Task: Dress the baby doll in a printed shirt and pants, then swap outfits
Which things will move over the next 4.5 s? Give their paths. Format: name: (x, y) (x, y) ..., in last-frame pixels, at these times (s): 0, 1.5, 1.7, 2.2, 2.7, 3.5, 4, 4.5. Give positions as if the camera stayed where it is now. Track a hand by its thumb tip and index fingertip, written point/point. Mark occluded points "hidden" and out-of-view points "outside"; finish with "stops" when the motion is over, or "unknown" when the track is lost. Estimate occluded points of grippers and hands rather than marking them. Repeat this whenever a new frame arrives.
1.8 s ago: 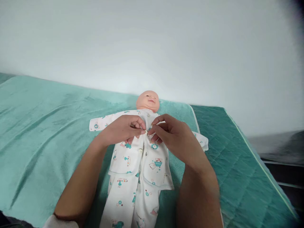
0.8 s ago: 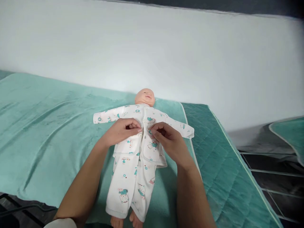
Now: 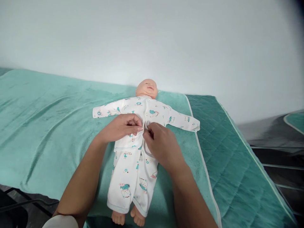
left hand: (143, 129)/(140, 130) (143, 129)/(142, 129) (143, 130)/(143, 130) (144, 129)/(139, 129) (145, 130)/(140, 131) (140, 134)/(143, 132) (140, 134)/(142, 132) (140, 132)/(141, 128)
right hand: (148, 130)/(152, 137) (143, 127)/(146, 137) (144, 127)/(147, 139) (145, 125)/(147, 135) (141, 130)/(145, 134) (141, 131)/(144, 134) (141, 126)/(144, 135) (142, 127)/(144, 134)

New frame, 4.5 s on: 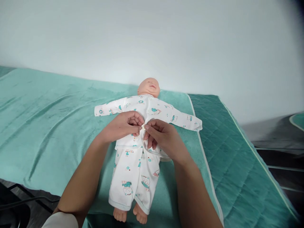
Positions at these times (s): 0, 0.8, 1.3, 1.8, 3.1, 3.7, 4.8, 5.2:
white printed baby shirt: (146, 118) (146, 118) (146, 118) (147, 118) (145, 119) (142, 125) stops
left hand: (142, 130)/(143, 126) (143, 128)/(141, 130) (143, 127)/(142, 128) (143, 125)/(141, 126) (138, 115)/(147, 113) (105, 116)/(106, 104) (104, 119)/(100, 108) (107, 164)/(111, 153)
right hand: (144, 124)/(146, 132) (146, 124)/(149, 129) (148, 123)/(147, 128) (147, 123)/(146, 128) (150, 123)/(145, 115) (174, 130)/(177, 118) (185, 141)/(196, 133) (165, 195)/(171, 177)

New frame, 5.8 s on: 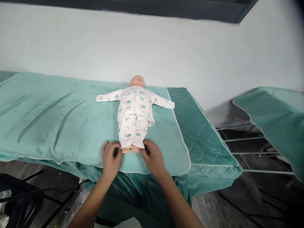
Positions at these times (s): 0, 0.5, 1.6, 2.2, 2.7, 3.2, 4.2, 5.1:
white printed baby shirt: (135, 102) (135, 102) (135, 102) (135, 102) (135, 102) (136, 102) (136, 96) (136, 96)
cream baby garment: (5, 206) (5, 206) (5, 206) (5, 206) (5, 206) (5, 206) (5, 206) outside
left hand: (120, 149)/(120, 149) (136, 149)/(137, 142) (127, 152)/(127, 145) (124, 153)/(128, 151) (119, 146)/(120, 143) (122, 104)/(123, 105) (111, 113)/(110, 110) outside
right hand: (143, 148)/(141, 147) (146, 147)/(145, 148) (145, 156)/(146, 151) (134, 150)/(129, 150) (133, 154)/(129, 150) (155, 108)/(153, 109) (151, 116)/(151, 110) (157, 149)/(156, 141)

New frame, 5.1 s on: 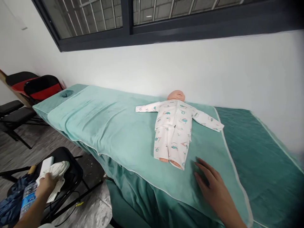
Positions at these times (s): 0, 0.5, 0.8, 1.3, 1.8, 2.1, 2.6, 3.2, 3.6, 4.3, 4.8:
white printed baby shirt: (175, 117) (175, 117) (175, 117) (175, 117) (175, 117) (175, 117) (175, 117) (181, 105) stops
cream baby garment: (56, 176) (92, 142) (179, 138) (196, 136) (217, 143) (225, 146) (239, 163) stops
left hand: (59, 175)/(53, 178) (91, 149)/(83, 140) (169, 147)/(166, 137) (192, 150)/(188, 133) (176, 145)/(177, 139) (172, 144)/(174, 142) (169, 109)/(171, 109) (178, 100)/(183, 99) stops
right hand: (195, 174)/(194, 164) (154, 168)/(166, 144) (160, 153)/(178, 125) (186, 145)/(200, 129) unknown

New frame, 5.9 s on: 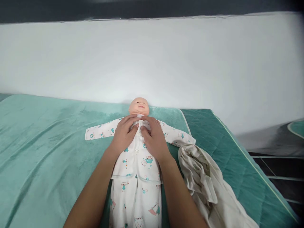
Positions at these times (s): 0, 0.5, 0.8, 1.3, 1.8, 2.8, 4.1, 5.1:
left hand: (137, 124)/(143, 120) (137, 127)/(140, 129) (136, 132)/(139, 133) (135, 137)/(138, 133) (136, 137)/(139, 133) (140, 134)/(141, 136) (137, 154)/(134, 154) (136, 153)/(136, 154)
right hand: (144, 127)/(140, 118) (148, 126)/(144, 124) (144, 133)/(141, 136) (147, 141)/(140, 137) (147, 142)/(140, 137) (146, 142)/(143, 136) (140, 150)/(138, 153) (138, 153)/(138, 154)

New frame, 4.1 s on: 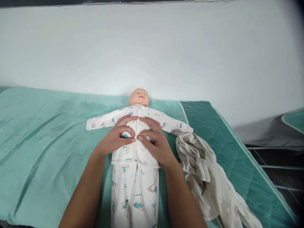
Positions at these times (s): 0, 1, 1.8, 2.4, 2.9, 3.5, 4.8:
white printed baby shirt: (137, 131) (137, 131) (148, 131) (153, 116) (165, 125) (158, 124) (160, 130)
left hand: (137, 139)/(134, 140) (136, 139)/(136, 140) (119, 123)/(117, 125) (122, 117)/(122, 116) (108, 113)/(109, 116) (116, 120)/(124, 109) (114, 122)/(119, 111)
right hand: (140, 136)/(138, 139) (138, 139)/(138, 140) (154, 128)/(155, 131) (154, 122)/(157, 117) (174, 117)/(170, 112) (158, 122)/(153, 111) (159, 122)/(155, 112)

